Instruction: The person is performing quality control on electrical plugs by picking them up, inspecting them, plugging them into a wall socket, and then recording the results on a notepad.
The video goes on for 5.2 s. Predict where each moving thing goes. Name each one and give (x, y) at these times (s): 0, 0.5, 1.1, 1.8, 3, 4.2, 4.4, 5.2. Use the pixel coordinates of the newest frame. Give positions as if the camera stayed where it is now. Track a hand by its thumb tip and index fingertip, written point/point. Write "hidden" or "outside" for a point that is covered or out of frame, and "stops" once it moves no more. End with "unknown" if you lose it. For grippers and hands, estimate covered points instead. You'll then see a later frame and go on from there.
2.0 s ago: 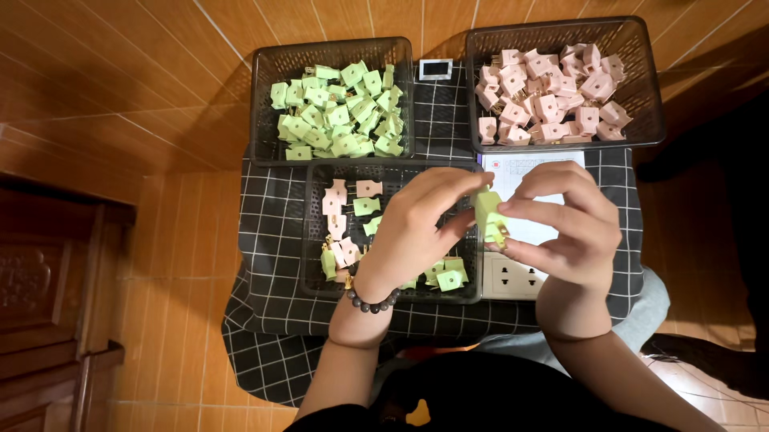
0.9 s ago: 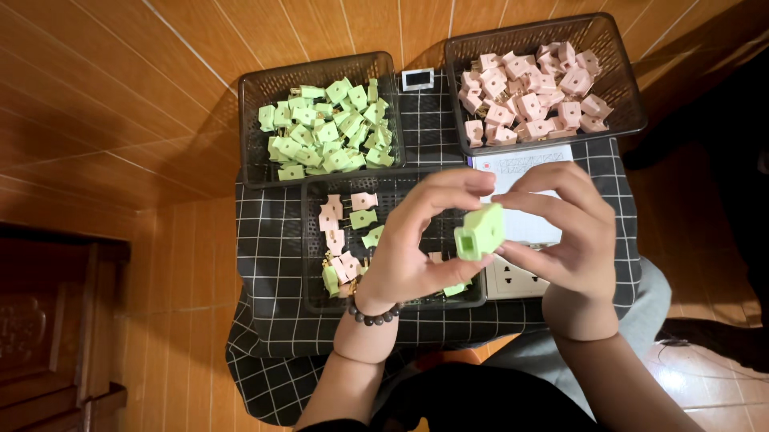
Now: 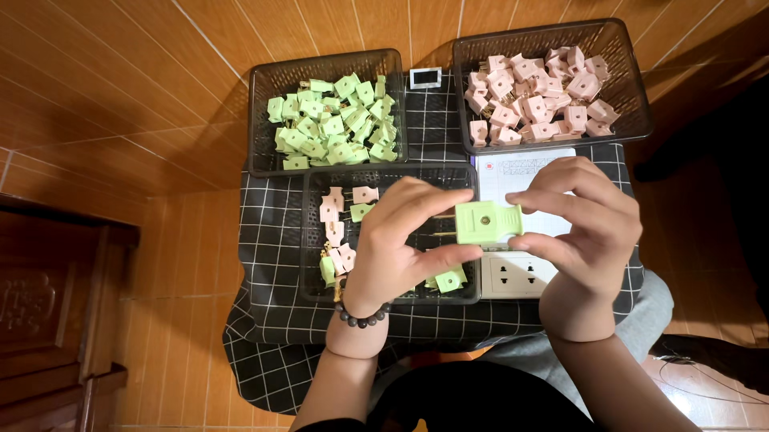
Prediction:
green electrical plug: (487, 221) (469, 220) (461, 229) (485, 224) (455, 216) hidden hidden hidden
left hand: (479, 253)/(467, 194) (456, 239)/(452, 188) (469, 253)/(458, 213) (465, 256)/(452, 203) (463, 227)/(449, 196) (511, 265)/(503, 268) (514, 267)/(505, 268) (516, 266)/(508, 276)
right hand: (509, 242)/(515, 201) (491, 244)/(501, 208) (460, 222)/(460, 193) (506, 247)/(514, 204) (500, 226)/(511, 190) (508, 289)/(530, 241) (507, 290)/(530, 242) (513, 293)/(531, 245)

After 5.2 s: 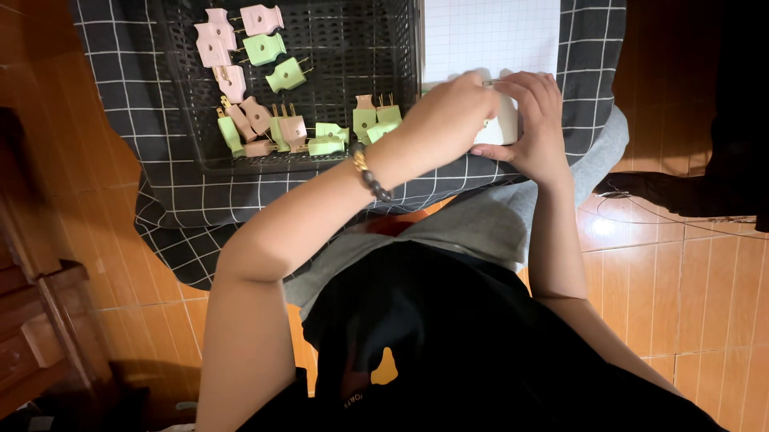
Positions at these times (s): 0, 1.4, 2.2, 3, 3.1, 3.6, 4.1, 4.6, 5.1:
pen with green end: hidden hidden (501, 75) outside outside outside outside outside (455, 33)
left hand: (476, 118)/(465, 132) (482, 111)/(461, 86) (457, 268)/(485, 247) (475, 235)/(473, 234) (481, 231)/(476, 233) (483, 235)/(478, 238) (482, 240)/(476, 243) (482, 241)/(477, 245) (469, 230)/(467, 227)
right hand: (471, 153)/(498, 88) (474, 160)/(503, 93) (531, 105)/(541, 105) outside outside outside outside outside (482, 36)/(480, 13)

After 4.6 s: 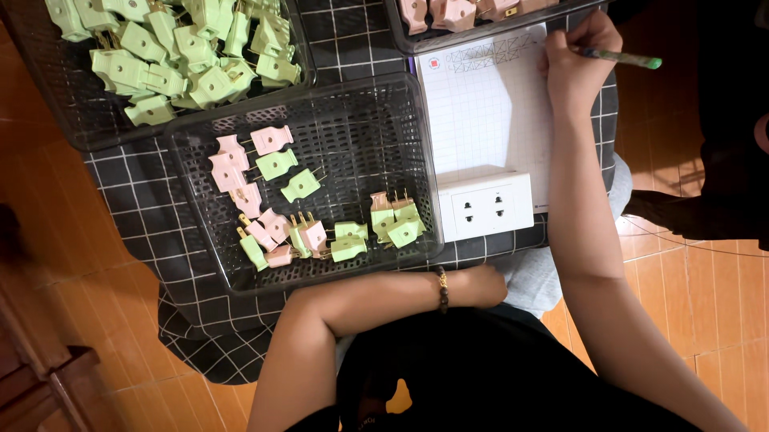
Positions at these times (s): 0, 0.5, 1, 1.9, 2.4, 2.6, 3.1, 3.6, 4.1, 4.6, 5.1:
pink electrical plug: (226, 172) (226, 172) (226, 172) (416, 267) (556, 346) (525, 293) (495, 256) (524, 278) (505, 271) (528, 289) (532, 342)
pen with green end: (607, 55) (454, 139) (462, 179) stops
left hand: (496, 292)/(491, 295) (483, 286)/(480, 281) (386, 210)/(401, 196) (407, 284)/(394, 270) (508, 402)/(528, 431) (479, 333)/(483, 348) (449, 251)/(468, 254) (488, 320)/(462, 280) (472, 246)/(487, 236) (483, 348)/(445, 275) (522, 390)/(532, 331)
right hand: (555, 30)/(571, 47) (481, 134)/(477, 116) (487, 99)/(489, 104) (479, 285)/(474, 189) (574, 326)/(622, 309) (534, 299)/(592, 265) (510, 279)/(539, 254) (550, 340)/(576, 222) (534, 335)/(541, 282) (546, 331)/(583, 219) (551, 364)/(529, 264)

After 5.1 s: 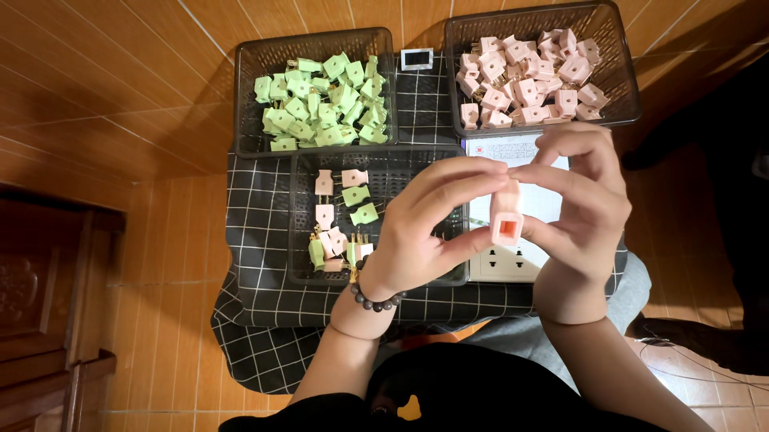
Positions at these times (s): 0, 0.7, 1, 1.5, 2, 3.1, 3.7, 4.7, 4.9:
pink electrical plug: (507, 214) (504, 213) (494, 204) (489, 200) (490, 205) (494, 214) (486, 212) hidden hidden
left hand: (498, 229)/(502, 182) (497, 227)/(497, 182) (483, 222)/(465, 169) (474, 216)/(464, 179) (474, 231)/(465, 175) (490, 238)/(488, 198) (496, 238)/(494, 186) (471, 263)/(472, 242) (488, 263)/(476, 248)
right hand: (512, 207)/(508, 174) (517, 222)/(532, 176) (516, 216)/(513, 179) (511, 209)/(516, 169) (518, 229)/(517, 189) (483, 208)/(469, 183) (504, 221)/(498, 185) (494, 278)/(514, 235) (493, 275)/(513, 236)

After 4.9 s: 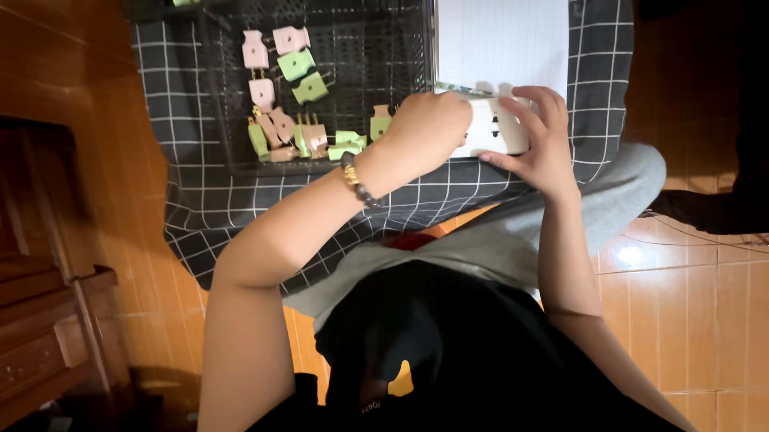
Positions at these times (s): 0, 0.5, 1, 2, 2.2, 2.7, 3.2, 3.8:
pen with green end: (464, 90) (464, 90) (464, 90) (464, 90) (464, 90) (464, 90) (464, 90) outside
left hand: (471, 139)/(459, 123) (478, 117)/(476, 129) (476, 134)/(486, 101) (526, 114)/(517, 119) (513, 137)/(511, 115) (519, 73)/(500, 51) (541, 197)/(569, 185) (498, 261)/(495, 243)
right hand: (476, 153)/(503, 101) (478, 153)/(499, 100) (482, 163)/(504, 108) (488, 156)/(523, 86) (475, 161)/(517, 86) (476, 166)/(506, 102) (475, 92)/(475, 86) (588, 12)/outside

